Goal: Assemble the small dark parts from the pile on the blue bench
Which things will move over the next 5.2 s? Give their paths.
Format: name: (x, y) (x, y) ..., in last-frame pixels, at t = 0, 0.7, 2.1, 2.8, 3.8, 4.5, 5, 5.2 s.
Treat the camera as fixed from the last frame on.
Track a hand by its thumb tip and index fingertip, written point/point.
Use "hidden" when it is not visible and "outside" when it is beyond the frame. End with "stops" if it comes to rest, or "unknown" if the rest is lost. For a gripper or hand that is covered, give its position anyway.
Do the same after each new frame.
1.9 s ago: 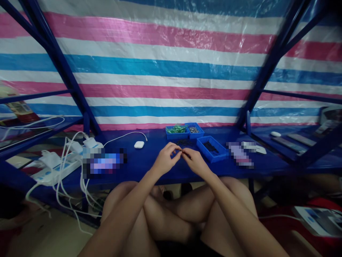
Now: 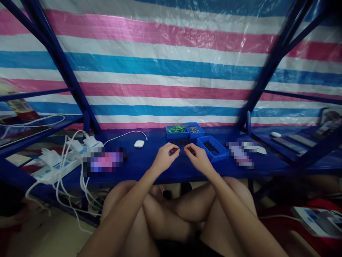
small dark part assembly: hidden hidden hidden hidden (179, 145) (178, 154) stops
left hand: (179, 151)/(181, 150) (176, 149)/(177, 150) (177, 165)/(176, 160) (177, 165)/(176, 160) (176, 163)/(175, 159) (177, 155)/(176, 155) (177, 158)/(176, 159) (177, 158)/(177, 158)
right hand: (187, 150)/(184, 151) (183, 156)/(178, 154) (196, 146)/(206, 138) (184, 148)/(183, 145) (183, 150)/(178, 147) (182, 155)/(179, 154) (182, 157)/(180, 155) (183, 156)/(181, 157)

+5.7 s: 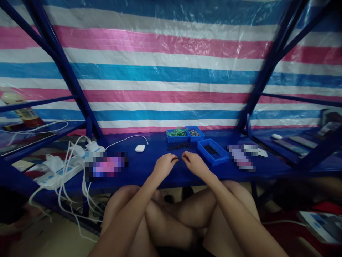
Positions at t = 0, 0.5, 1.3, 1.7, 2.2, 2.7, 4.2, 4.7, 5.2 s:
small dark part assembly: (179, 159) (180, 157) (180, 153) (177, 153) (179, 157) (179, 157) (180, 156) (179, 155) (179, 151)
left hand: (178, 160)/(178, 159) (180, 158)/(182, 157) (179, 155)/(180, 154) (177, 155)/(178, 154) (178, 160)/(179, 159) (179, 161)/(181, 160) (180, 157)/(182, 156) (179, 158)/(180, 158) (178, 152)/(179, 152)

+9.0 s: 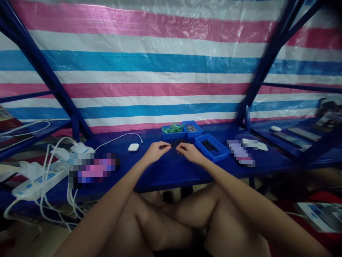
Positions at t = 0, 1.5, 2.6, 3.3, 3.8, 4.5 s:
small dark part assembly: (174, 147) (174, 154) stops
left hand: (170, 147)/(172, 147) (175, 155)/(176, 155) (175, 156)/(176, 153) (172, 153)/(174, 152) stops

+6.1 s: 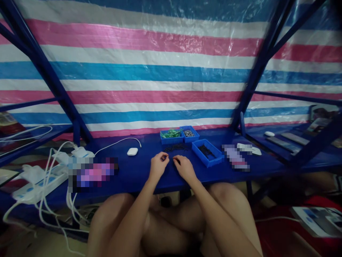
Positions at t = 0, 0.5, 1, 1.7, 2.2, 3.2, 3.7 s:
small dark part assembly: (167, 157) (173, 159) (172, 160) (162, 154) (154, 154) (193, 142) hidden
left hand: (169, 159)/(170, 157) (173, 159)/(173, 157) (172, 161)/(173, 159) (162, 155)/(163, 152) (154, 155)/(155, 152) (195, 143)/(195, 141) (120, 164)/(121, 155)
right hand: (176, 161)/(173, 159) (175, 161)/(173, 162) (175, 159)/(173, 162) (177, 165)/(175, 159) (165, 172)/(162, 171) (183, 166)/(183, 164) (178, 167)/(178, 166)

